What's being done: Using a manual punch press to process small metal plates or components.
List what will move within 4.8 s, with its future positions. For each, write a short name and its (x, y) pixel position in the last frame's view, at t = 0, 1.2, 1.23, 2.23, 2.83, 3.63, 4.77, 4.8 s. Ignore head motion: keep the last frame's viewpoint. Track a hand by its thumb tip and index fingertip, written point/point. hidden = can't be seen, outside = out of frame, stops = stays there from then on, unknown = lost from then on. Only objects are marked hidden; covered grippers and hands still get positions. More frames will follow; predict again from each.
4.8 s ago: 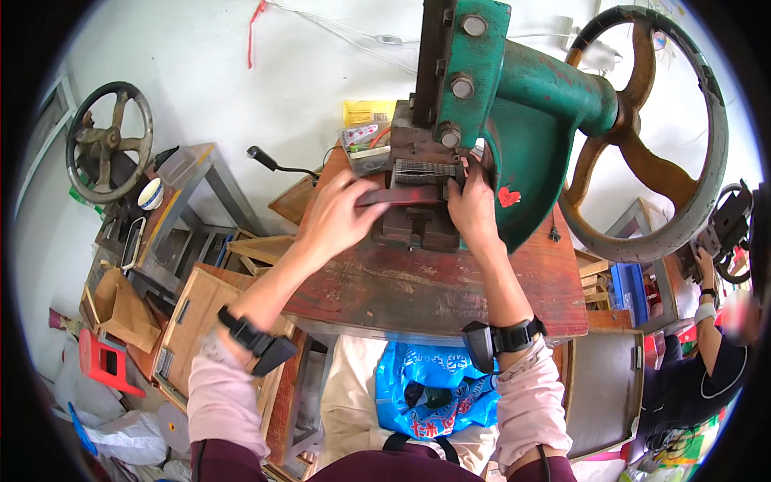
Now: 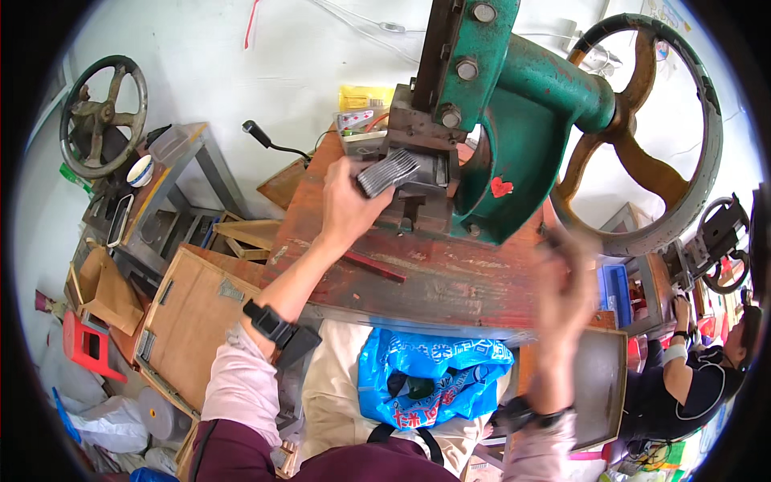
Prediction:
red flat bar: (371, 265) (371, 265) (371, 265) (371, 265) (371, 265) (371, 265) (412, 164) (412, 163)
small dark block: (552, 237) (434, 353) (438, 356) (416, 365) (468, 318) (461, 243) (462, 162) (463, 161)
stack of thin metal plates: (388, 174) (421, 381) (424, 382) (220, 401) (337, 304) (428, 258) (431, 149) (431, 149)
left hand: (392, 190)/(371, 170) (415, 398)/(416, 375) (417, 403)/(418, 377) (221, 408)/(214, 385) (324, 324)/(331, 290) (405, 276)/(414, 228) (395, 167)/(385, 149) (396, 167)/(384, 149)
right hand: (544, 247)/(556, 223) (447, 347)/(434, 340) (452, 351)/(439, 345) (409, 367)/(413, 358) (453, 338)/(465, 310) (436, 283)/(454, 231) (455, 168)/(480, 147) (456, 175)/(479, 154)

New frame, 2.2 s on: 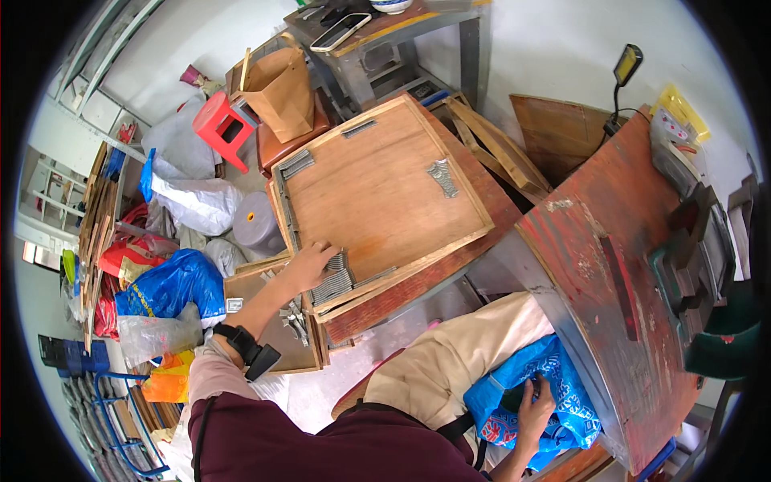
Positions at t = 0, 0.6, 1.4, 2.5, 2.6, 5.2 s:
red flat bar: (619, 287) (619, 287) (619, 287) (711, 245) stops
small dark block: (535, 386) (625, 411) (680, 349) (724, 275) (725, 276) hidden
stack of thin metal plates: (333, 272) (607, 346) (694, 373) hidden hidden hidden
left hand: (327, 277)/(339, 251) (539, 317)/(574, 290) (632, 336)/(678, 308) (694, 226)/(695, 198) (694, 226)/(693, 196) (708, 244)/(698, 231)
right hand: (530, 382)/(538, 376) (602, 415)/(631, 403) (641, 362)/(687, 336) (719, 276)/(737, 275) (716, 283)/(734, 281) unknown

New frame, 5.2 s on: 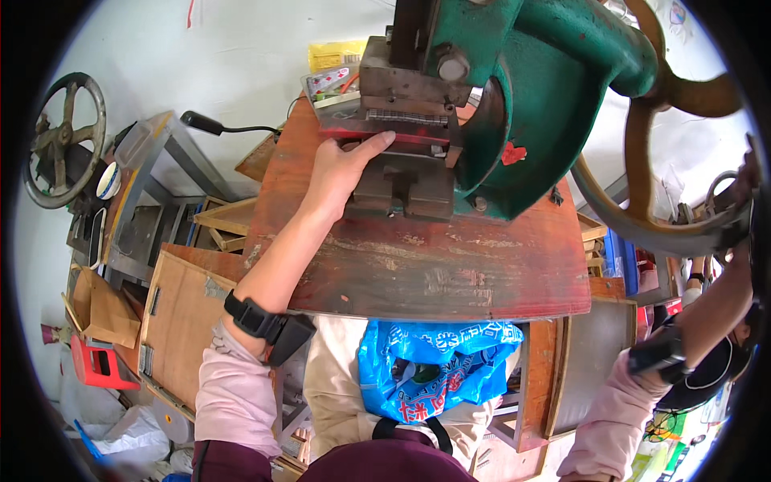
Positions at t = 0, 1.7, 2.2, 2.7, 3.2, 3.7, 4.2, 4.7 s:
red flat bar: (383, 137) (361, 252) (345, 271) stops
small dark block: hidden hidden hidden hidden hidden hidden (439, 361) (403, 349)
stack of thin metal plates: (406, 118) (406, 118) (406, 118) (403, 137) (390, 381) (416, 397) hidden hidden
left hand: (384, 137)/(378, 135) (338, 251)/(325, 219) (375, 164)/(359, 109) (389, 156)/(362, 144) (364, 367)/(350, 358) (394, 386)/(384, 377) (297, 387)/(286, 373) (238, 430)/(224, 405)

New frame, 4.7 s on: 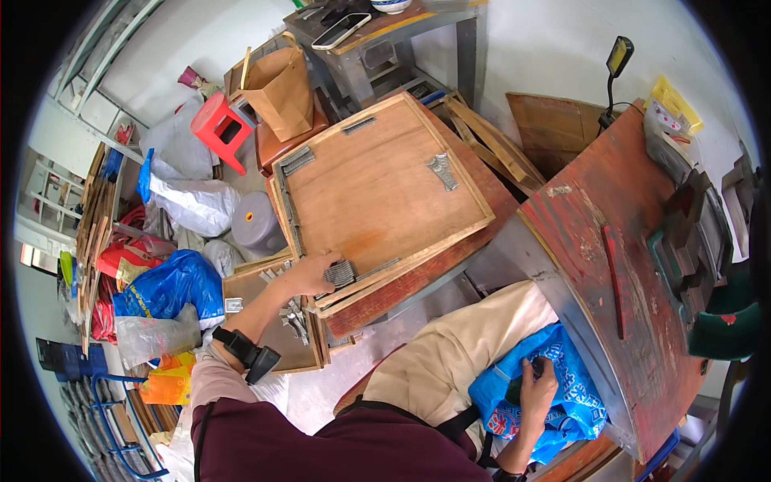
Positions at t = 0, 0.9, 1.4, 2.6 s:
small dark block: (537, 366) (591, 386) (660, 355) (724, 252)
stack of thin metal plates: (340, 274) (455, 255) (661, 358) (721, 226)
left hand: (330, 290)/(341, 259) (430, 267)/(446, 234) (633, 331)/(666, 323) (590, 272)/(612, 250)
right hand: (527, 362)/(537, 361) (583, 385)/(590, 377) (640, 358)/(676, 336) (715, 241)/(740, 240)

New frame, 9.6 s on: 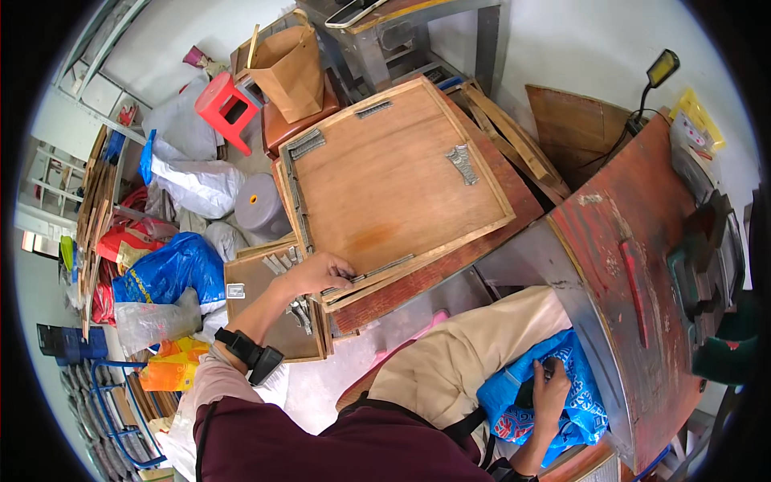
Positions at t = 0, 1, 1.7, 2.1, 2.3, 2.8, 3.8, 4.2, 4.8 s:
small bunch of metal strips: (376, 269) (388, 253) hidden hidden hidden hidden hidden hidden hidden
fanned pile of metal plates: (463, 165) (463, 165) (461, 163) (463, 162) (451, 157) (441, 151) (420, 197) stops
left hand: (350, 286)/(353, 276) (382, 262)/(388, 247) (449, 167)/(437, 161) (461, 169)/(438, 157) (456, 171)/(433, 158) (429, 163)/(426, 154) (391, 168)/(399, 157) (352, 168)/(353, 162) (305, 154)/(305, 146)
right hand: (538, 364)/(546, 364) (538, 369)/(545, 372) (532, 371)/(542, 371) (533, 369)/(542, 372) (530, 372)/(539, 372) (530, 377)/(541, 372) (529, 374)/(539, 380) stops

